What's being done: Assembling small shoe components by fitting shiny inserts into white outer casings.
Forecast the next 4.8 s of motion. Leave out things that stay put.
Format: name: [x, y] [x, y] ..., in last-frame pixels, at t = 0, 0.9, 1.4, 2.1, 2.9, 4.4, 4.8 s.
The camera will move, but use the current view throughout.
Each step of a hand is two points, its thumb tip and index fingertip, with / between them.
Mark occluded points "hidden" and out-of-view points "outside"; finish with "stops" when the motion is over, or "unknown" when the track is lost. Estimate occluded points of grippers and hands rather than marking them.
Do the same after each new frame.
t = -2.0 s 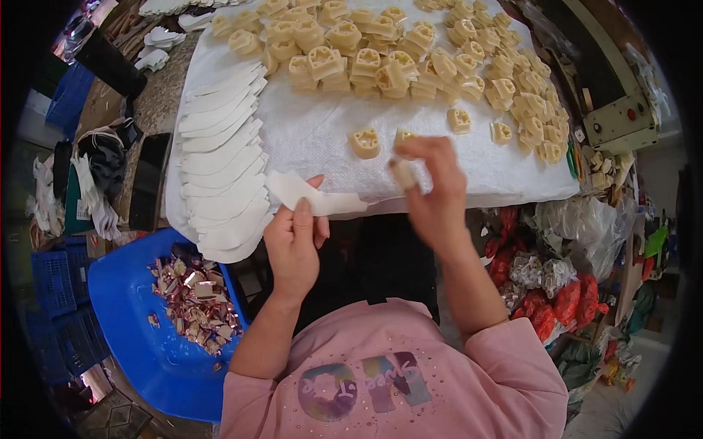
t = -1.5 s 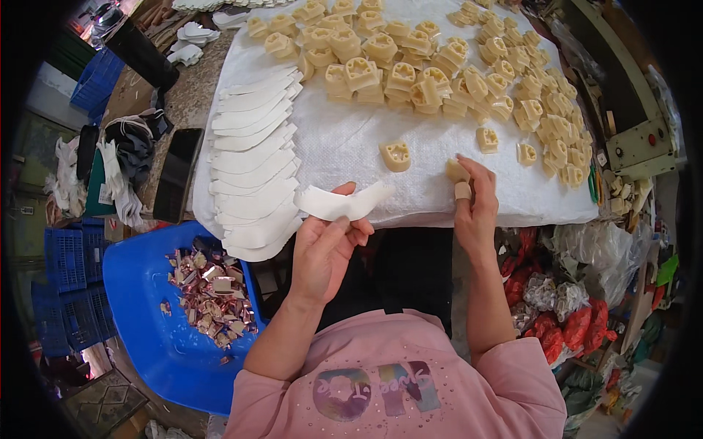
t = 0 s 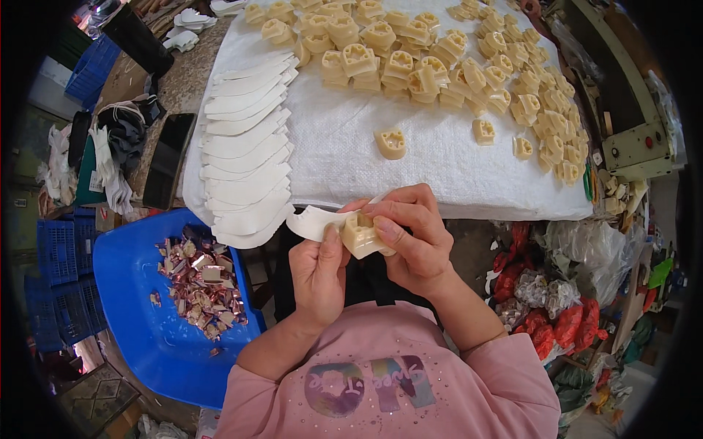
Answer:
beige plastic heel block: [361, 235] [357, 218] [357, 225] [341, 235] [349, 240] [369, 262] [364, 255]
white-backed metallic pink strip: [324, 224] [337, 223] [340, 227] [326, 231] [339, 236] [378, 233] [375, 234]
left hand: [326, 227]/[357, 206] [329, 231]/[337, 214] [334, 239]/[339, 215] [320, 232]/[330, 222] [333, 248]/[337, 231] [358, 269]/[357, 271] [354, 265]/[355, 263]
right hand: [367, 234]/[372, 222] [378, 237]/[372, 231] [370, 237]/[366, 230] [362, 245]/[356, 240] [368, 245]/[361, 237] [397, 228]/[381, 221] [397, 227]/[382, 224]

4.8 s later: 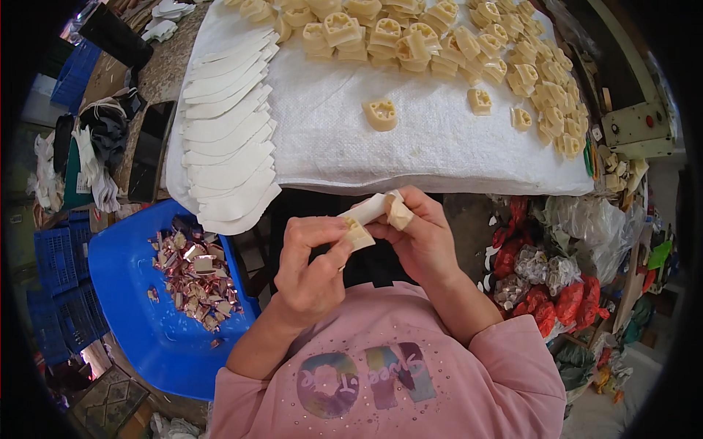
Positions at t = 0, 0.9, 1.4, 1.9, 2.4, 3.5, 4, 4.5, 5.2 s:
beige plastic heel block: [356, 234] [359, 231] [351, 215] [358, 240] [357, 229] [370, 208] [354, 232] [356, 247] [342, 214]
white-backed metallic pink strip: [367, 211] [370, 206] [359, 213] [373, 246] [361, 226] [354, 207] [347, 217] [354, 257] [327, 216]
left hand: [346, 245]/[346, 243] [346, 239]/[342, 242] [339, 229]/[342, 227] [362, 244]/[350, 244] [349, 216]/[343, 208] [338, 255]/[355, 224] [339, 222]/[342, 177] [331, 232]/[342, 187] [277, 201]/[326, 160]
right hand: [390, 202]/[374, 200] [398, 187]/[378, 194] [372, 215]/[354, 209] [364, 234]/[356, 215] [369, 221]/[360, 206] [373, 233]/[372, 186] [359, 231]/[349, 206] [342, 233]/[339, 231] [360, 214]/[333, 183]

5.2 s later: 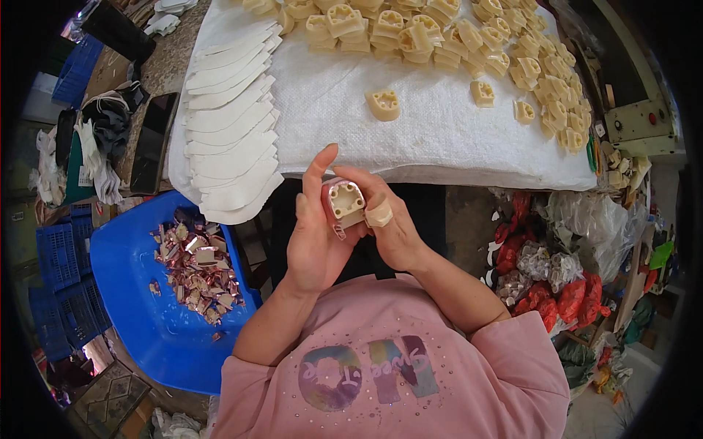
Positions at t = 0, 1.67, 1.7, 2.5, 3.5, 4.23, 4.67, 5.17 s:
beige plastic heel block: [346, 203] [358, 213] [357, 212] [359, 206] [337, 197] hidden hidden hidden
white-backed metallic pink strip: [331, 204] [355, 231] [355, 231] [361, 185] [335, 191] hidden hidden hidden
white-backed metallic pink strip: [242, 209] [242, 209] [242, 209] [242, 209] [242, 209] [242, 209] [233, 169] [276, 177]
left hand: [280, 189]/[330, 149] [368, 222]/[359, 186] [370, 223]/[357, 186] [375, 208]/[350, 191] [340, 225]/[329, 211] [217, 242]/[194, 221] [245, 208]/[209, 182] [261, 220]/[260, 195]
right hand: [364, 202]/[337, 172] [367, 198]/[366, 199] [363, 200]/[364, 199] [375, 185]/[354, 179] [333, 209]/[359, 199] [267, 203]/[253, 190] [265, 172]/[259, 169] [321, 186]/[314, 174]

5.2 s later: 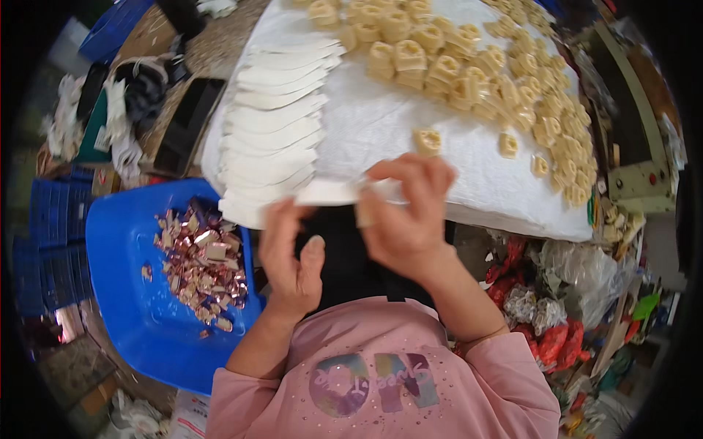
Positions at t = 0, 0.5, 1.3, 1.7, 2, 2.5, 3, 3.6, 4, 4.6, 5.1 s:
beige plastic heel block: [427, 142] [420, 149] [404, 228] [400, 234] [396, 226] [386, 216] [386, 208] [393, 237] [394, 244] [349, 205] [389, 244]
white-backed metallic pink strip: [328, 192] [366, 185] [360, 203] [356, 214] [358, 212] [361, 212] [376, 208] [383, 235] [386, 237] [366, 185] [400, 228]
left hand: [303, 229]/[303, 205] [348, 187]/[367, 165] [358, 209]/[383, 192] [362, 218]/[386, 203] [360, 223]/[386, 208] [349, 215]/[359, 203] [378, 228]/[379, 199] [380, 239]/[383, 224] [388, 233]/[383, 231] [345, 219]/[351, 219] [379, 253]/[382, 249]
right hand: [366, 208]/[367, 197] [420, 157]/[427, 134] [410, 227]/[427, 212] [402, 228]/[416, 221] [395, 223]/[417, 212] [399, 229]/[401, 221] [403, 225]/[398, 222] [390, 243]/[395, 226] [396, 250]/[388, 244] [392, 240]/[405, 220] [423, 232]/[402, 221]

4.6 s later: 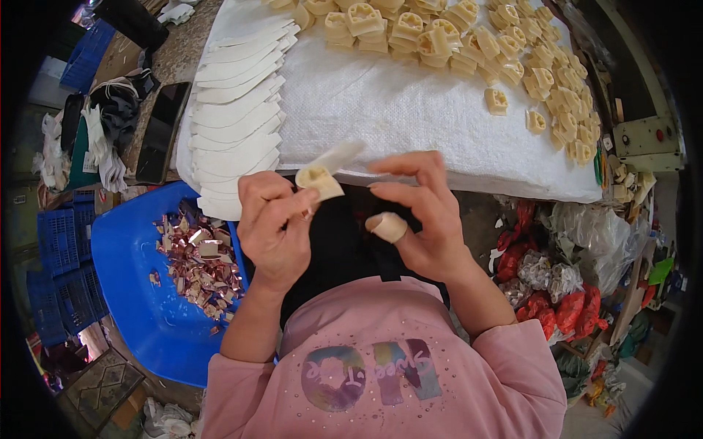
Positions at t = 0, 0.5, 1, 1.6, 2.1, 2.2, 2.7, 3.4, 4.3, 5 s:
beige plastic heel block: [319, 183] [366, 221] [367, 209] [365, 208] [370, 234] [366, 232] [370, 209] [375, 209] [362, 214] [371, 220]
white-backed metallic pink strip: [334, 159] [377, 202] [377, 205] [373, 208] [390, 241] [384, 239] [371, 202] [382, 202] [354, 199] [362, 208]
left hand: [317, 199]/[320, 198] [356, 231]/[356, 227] [356, 223]/[360, 222] [357, 223]/[358, 218] [367, 233]/[363, 236] [365, 233]/[361, 236] [361, 200]/[354, 196] [370, 209]/[363, 201] [353, 204]/[359, 173] [351, 207]/[350, 164]
right hand: [370, 216]/[378, 193] [404, 204]/[381, 194] [388, 211]/[365, 201] [381, 206]/[364, 203] [379, 225]/[358, 197] [375, 223]/[356, 196] [382, 200]/[371, 182] [390, 206]/[387, 185] [363, 230]/[362, 191] [364, 202]/[345, 199]

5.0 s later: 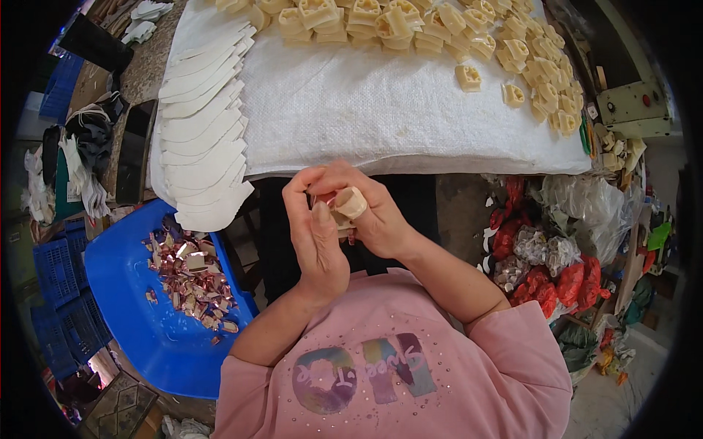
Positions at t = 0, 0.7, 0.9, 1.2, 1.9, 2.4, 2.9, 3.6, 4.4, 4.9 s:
beige plastic heel block: [341, 216] [327, 189] [325, 189] [339, 194] [345, 204] [339, 196] [325, 189] [309, 199] hidden hidden
white-backed metallic pink strip: [330, 205] [315, 197] [313, 192] [341, 189] [346, 223] [345, 175] [330, 168] [311, 194] hidden hidden
left hand: [315, 207]/[313, 162] [271, 186]/[309, 140] [291, 201]/[299, 143] [353, 216]/[324, 158] [358, 212]/[332, 181] [362, 197]/[327, 184] [346, 192]/[312, 177] [320, 209]/[309, 197] [194, 250]/[184, 239] [228, 210]/[247, 206]
right hand: [331, 200]/[313, 198] [353, 176]/[318, 163] [345, 179]/[342, 151] [342, 194]/[344, 177] [358, 174]/[346, 184] [360, 170]/[338, 176] [363, 171]/[335, 162] [317, 209]/[316, 184] [252, 221]/[234, 212] [246, 209]/[235, 203]

